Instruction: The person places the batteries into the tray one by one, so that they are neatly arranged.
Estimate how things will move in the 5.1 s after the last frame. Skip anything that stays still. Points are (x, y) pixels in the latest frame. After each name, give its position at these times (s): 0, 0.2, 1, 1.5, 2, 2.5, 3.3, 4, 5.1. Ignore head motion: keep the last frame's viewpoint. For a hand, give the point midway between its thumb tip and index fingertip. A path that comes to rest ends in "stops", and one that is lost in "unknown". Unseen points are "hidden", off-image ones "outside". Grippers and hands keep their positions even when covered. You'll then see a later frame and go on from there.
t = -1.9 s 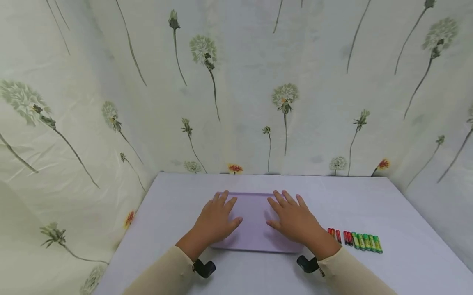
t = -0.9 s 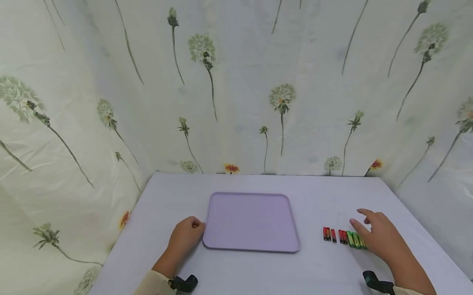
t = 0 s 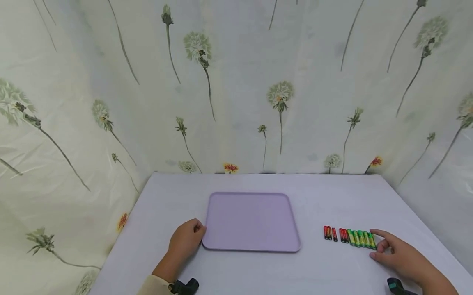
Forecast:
green AA battery: (372, 240) (373, 240) (373, 235) (342, 219) (315, 212) (289, 206) (256, 206) (233, 214) (212, 220)
right hand: (373, 237) (373, 236) (374, 231) (346, 217) (319, 210) (296, 204) (264, 206) (242, 213) (220, 218)

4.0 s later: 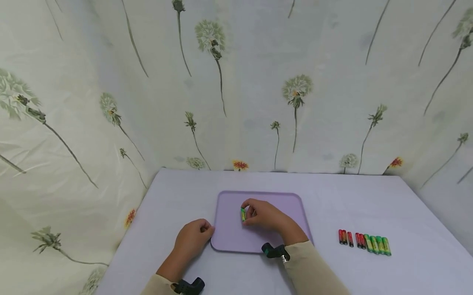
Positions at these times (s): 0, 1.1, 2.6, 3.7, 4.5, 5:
green AA battery: (243, 215) (221, 220) (222, 219) (217, 219) stops
right hand: (252, 214) (229, 218) (228, 215) (255, 206) (342, 220) (381, 235)

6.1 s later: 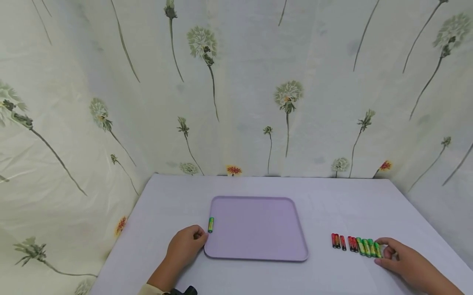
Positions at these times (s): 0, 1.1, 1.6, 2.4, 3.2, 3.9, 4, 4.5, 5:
green AA battery: (378, 250) (374, 239) (347, 229) (314, 219) (289, 218) (269, 220) (265, 220) (251, 222) (240, 223)
right hand: (377, 246) (373, 237) (348, 227) (317, 218) (293, 216) (274, 219) (271, 219) (258, 220) (247, 221)

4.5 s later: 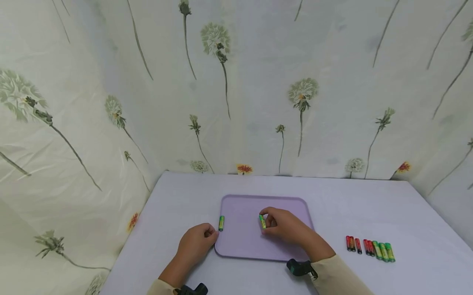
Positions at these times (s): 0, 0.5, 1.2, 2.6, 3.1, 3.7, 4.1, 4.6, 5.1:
green AA battery: (262, 222) (251, 222) (235, 221) (226, 222) stops
right hand: (269, 221) (258, 221) (243, 221) (232, 223) (234, 220) (248, 211) (263, 209) (285, 209) (313, 209)

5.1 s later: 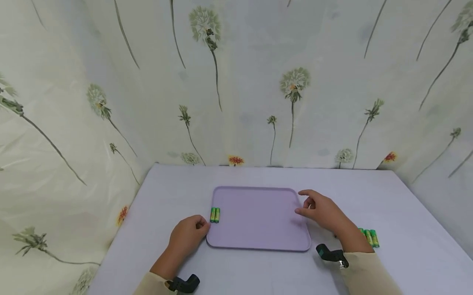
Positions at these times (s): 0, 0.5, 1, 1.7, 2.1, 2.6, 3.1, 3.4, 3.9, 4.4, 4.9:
green AA battery: (375, 238) (375, 238) (375, 238) (375, 238) (375, 238) (375, 238) (376, 239) (376, 239) (380, 238) (369, 225) (337, 212)
right hand: (304, 200) (331, 202) (362, 213) (380, 232) (379, 235) (376, 235) (376, 234) (377, 235) (380, 233) (370, 222) (339, 210)

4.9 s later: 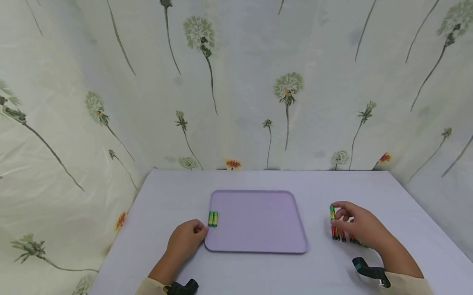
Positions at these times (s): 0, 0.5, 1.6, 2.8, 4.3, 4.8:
green AA battery: (333, 213) (305, 210) (262, 207) (233, 216) (219, 219) (219, 219)
right hand: (336, 211) (310, 209) (269, 207) (241, 214) (227, 218) (226, 218)

